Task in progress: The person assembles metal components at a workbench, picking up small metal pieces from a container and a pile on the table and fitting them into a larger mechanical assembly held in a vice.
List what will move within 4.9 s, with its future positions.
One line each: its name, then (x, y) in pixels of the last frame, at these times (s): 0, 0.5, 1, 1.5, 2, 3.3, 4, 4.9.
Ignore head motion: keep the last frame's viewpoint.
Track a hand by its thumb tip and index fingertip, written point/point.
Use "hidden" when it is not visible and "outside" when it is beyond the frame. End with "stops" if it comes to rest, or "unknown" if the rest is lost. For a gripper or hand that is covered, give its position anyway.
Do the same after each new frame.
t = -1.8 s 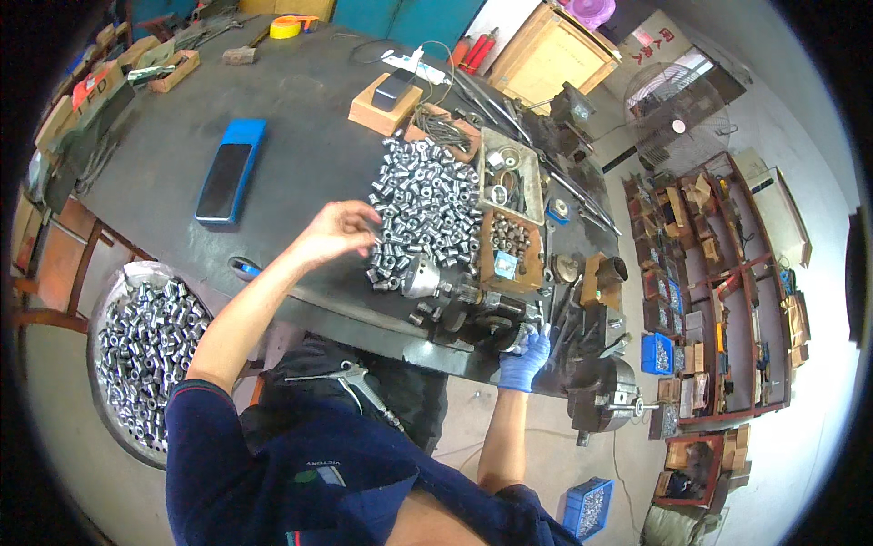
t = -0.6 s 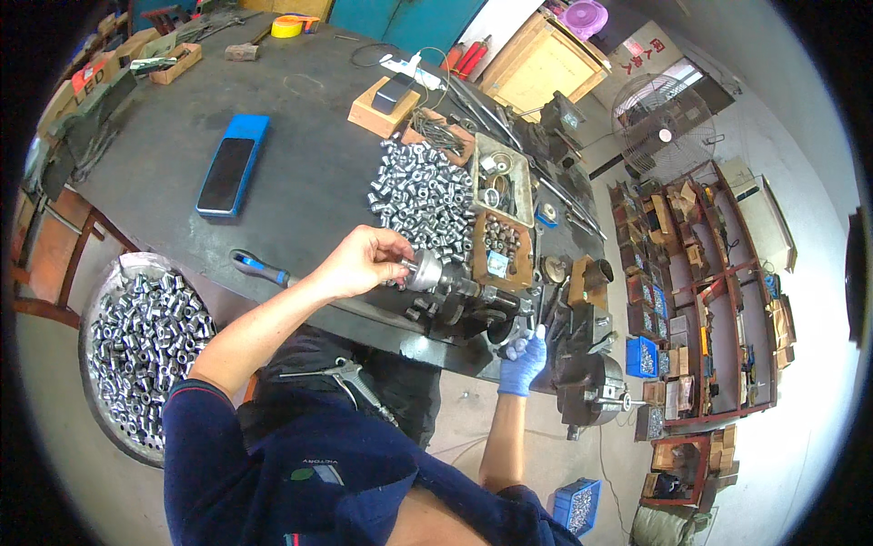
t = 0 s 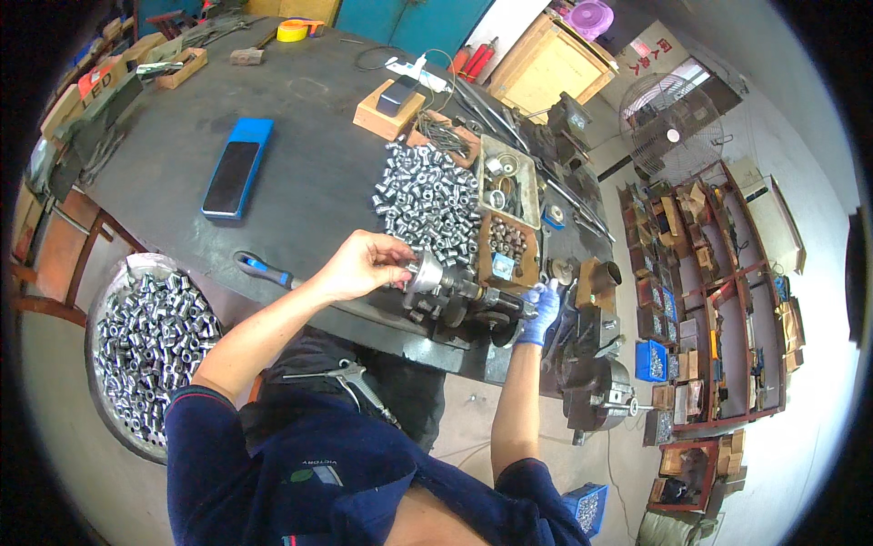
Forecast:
small silver metal fitting: (411, 269) (410, 263) (406, 266) (317, 254) hidden hidden hidden hidden
small silver metal fitting: hidden hidden hidden hidden hidden (386, 228) (378, 237) (407, 270)
left hand: (406, 275)/(414, 261) (413, 263)/(408, 273) (411, 261)/(392, 282) (318, 245)/(307, 261) (275, 253)/(271, 247) (370, 240)/(384, 230) (377, 242)/(378, 238) (403, 278)/(412, 264)
right hand: (552, 281)/(540, 287) (544, 277)/(535, 285) (577, 339)/(554, 343) (580, 276)/(567, 283) (540, 328)/(532, 323) (537, 325)/(529, 329) (549, 327)/(531, 335) (594, 319)/(570, 325)

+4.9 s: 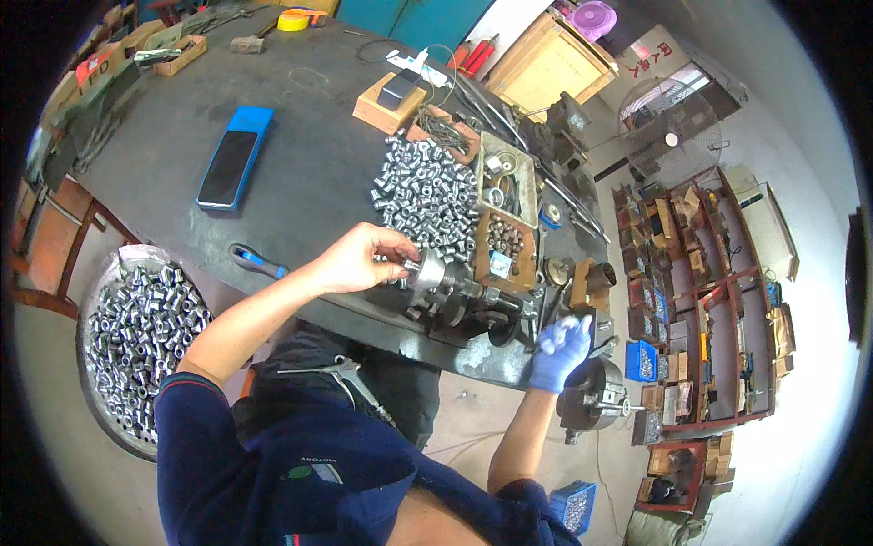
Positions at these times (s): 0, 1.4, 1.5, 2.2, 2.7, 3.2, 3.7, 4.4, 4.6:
left hand: (406, 274)/(415, 260) (415, 256)/(409, 262) (414, 255)/(406, 264) (418, 249)/(412, 257) (409, 246)/(401, 255) (215, 274)/(211, 277) (343, 247)/(341, 237) (407, 262)/(414, 254) (409, 265)/(415, 257)
right hand: (593, 321)/(569, 326) (558, 341)/(540, 349) (573, 340)/(553, 348) (541, 290)/(531, 289) (569, 342)/(554, 348) (539, 318)/(527, 317) (540, 317)/(529, 321) (541, 322)/(530, 325) (541, 325)/(531, 326)

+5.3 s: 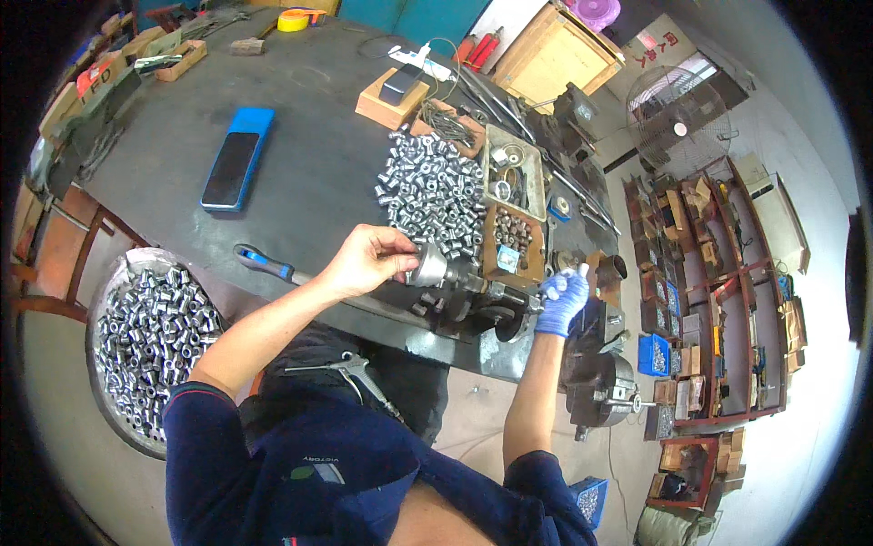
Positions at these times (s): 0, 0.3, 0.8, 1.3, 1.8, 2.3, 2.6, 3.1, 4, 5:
small silver metal fitting: hidden hidden hidden hidden hidden (379, 264) (369, 264) (414, 261) (419, 262) (409, 256)
left hand: (414, 264)/(418, 256) (407, 269)/(414, 254) (417, 244)/(404, 271) (415, 242)/(401, 267) (179, 300)/(169, 300) (378, 267)/(371, 263) (371, 267)/(366, 266) (412, 266)/(417, 253) (416, 269)/(424, 255) (409, 256)/(406, 256)
right hand: (588, 269)/(574, 272) (542, 288)/(530, 291) (597, 275)/(584, 280) (546, 285)/(536, 288) (585, 339)/(572, 345) (543, 309)/(536, 301) (545, 317)/(535, 309) (548, 319)/(538, 314) (546, 281)/(539, 285) (600, 312)/(583, 315)

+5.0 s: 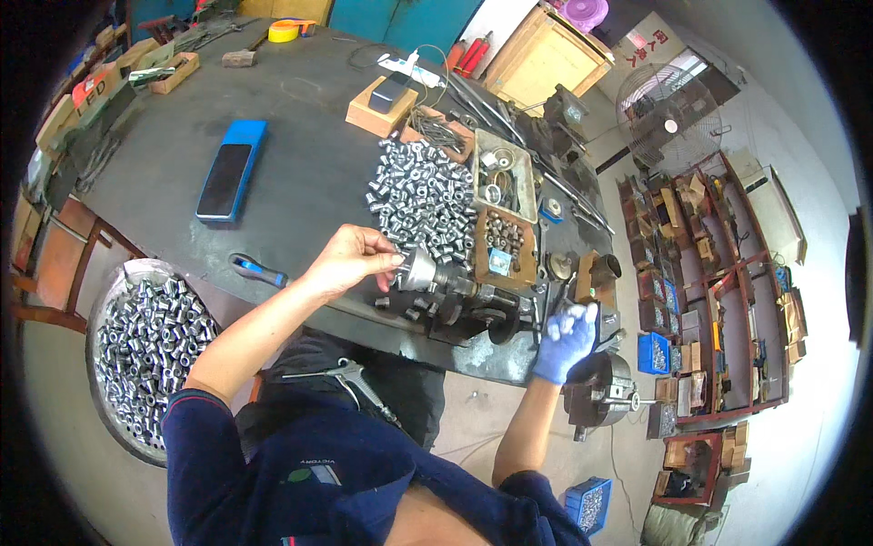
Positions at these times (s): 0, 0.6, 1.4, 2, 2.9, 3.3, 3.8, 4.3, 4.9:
hand-cranked spindle with drill chuck: (469, 288) (468, 285) (468, 288) (472, 290) (475, 293) (461, 291) (469, 291) (464, 285) (443, 282)
small silver metal fitting: (401, 261) (266, 275) hidden hidden hidden hidden hidden hidden hidden
small silver metal fitting: (382, 302) (382, 302) (386, 295) (399, 265) (407, 266) stops
left hand: (401, 260)/(398, 261) (261, 272)/(263, 271) (383, 300)/(386, 294) (397, 267)/(403, 256) (402, 274)/(408, 259) (385, 263)/(388, 255) (382, 263)/(379, 248) (380, 261)/(377, 253) (374, 263)/(377, 254)
right hand: (595, 312)/(577, 316) (581, 277)/(573, 280) (546, 321)/(532, 325) (546, 319)/(533, 323) (558, 336)/(541, 341) (575, 316)/(561, 321) (576, 286)/(565, 284) (570, 265)/(560, 268) (543, 256)/(532, 263)

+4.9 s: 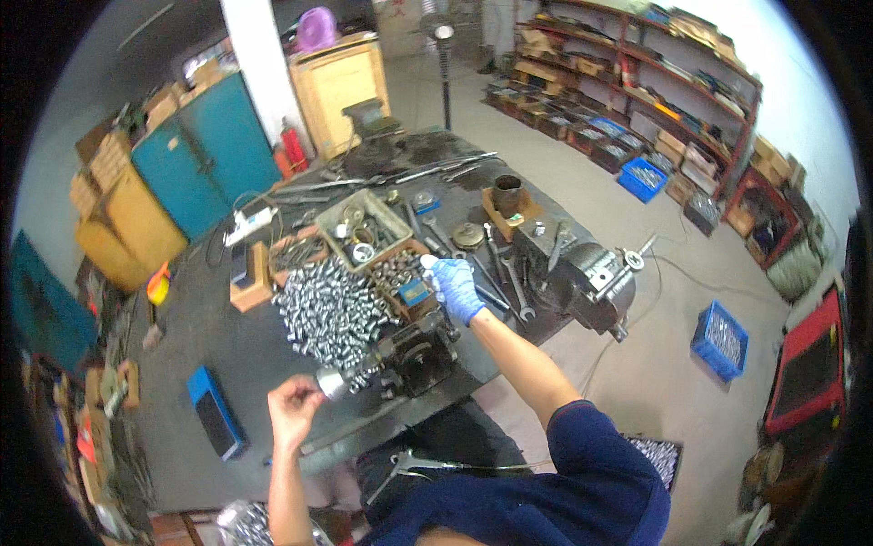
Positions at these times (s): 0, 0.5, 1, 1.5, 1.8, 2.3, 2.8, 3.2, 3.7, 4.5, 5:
hand-cranked spindle with drill chuck: (385, 355) (405, 341) (416, 332) (407, 333) (410, 335) (404, 336) (416, 333) (417, 329) (418, 330) stops
small silver metal fitting: (318, 390) (335, 384) (337, 382) (336, 377) (333, 381) (330, 381) hidden hidden hidden hidden hidden
left hand: (322, 397)/(316, 392) (336, 389)/(333, 377) (340, 386)/(337, 376) (336, 379)/(338, 378) (327, 379)/(336, 387) (322, 380)/(327, 378) (281, 523)/(282, 527) (311, 434)/(305, 422) (338, 393)/(329, 381) (340, 387)/(335, 377) (338, 387)/(334, 374)
right hand: (429, 259)/(428, 273) (502, 294)/(495, 310) (452, 234)/(454, 251) (471, 239)/(467, 253) (502, 295)/(493, 315) (469, 241)/(464, 257) (490, 293)/(483, 309) (486, 293)/(479, 302) (492, 293)/(484, 309) (509, 293)/(497, 313) (462, 243)/(459, 262)

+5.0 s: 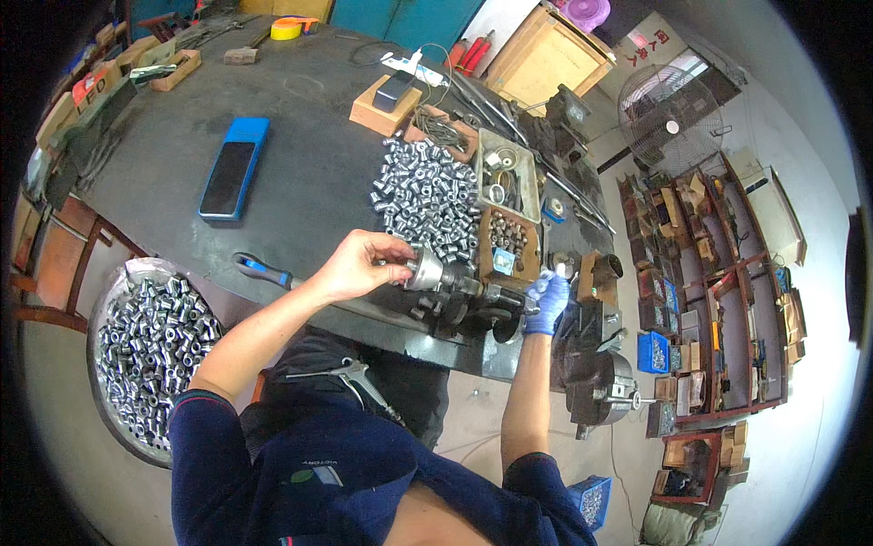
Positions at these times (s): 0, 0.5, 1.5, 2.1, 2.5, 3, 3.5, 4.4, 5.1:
small silver metal fitting: (411, 266) (408, 265) (389, 260) hidden hidden hidden hidden hidden hidden
small silver metal fitting: hidden hidden hidden hidden (389, 261) (407, 262) stops
left hand: (407, 274)/(413, 259) (408, 267)/(409, 266) (388, 254)/(373, 273) (247, 277)/(243, 270) (377, 276)/(385, 262) (403, 267)/(409, 260) (402, 274)/(411, 258) (406, 272)/(410, 261) (408, 254)/(408, 258)
right hand: (565, 268)/(550, 277) (536, 299)/(526, 298) (546, 272)/(538, 277) (572, 338)/(555, 343) (548, 325)/(534, 329) (550, 325)/(533, 329) (586, 327)/(564, 331) (533, 291)/(523, 293) (559, 332)/(543, 332)

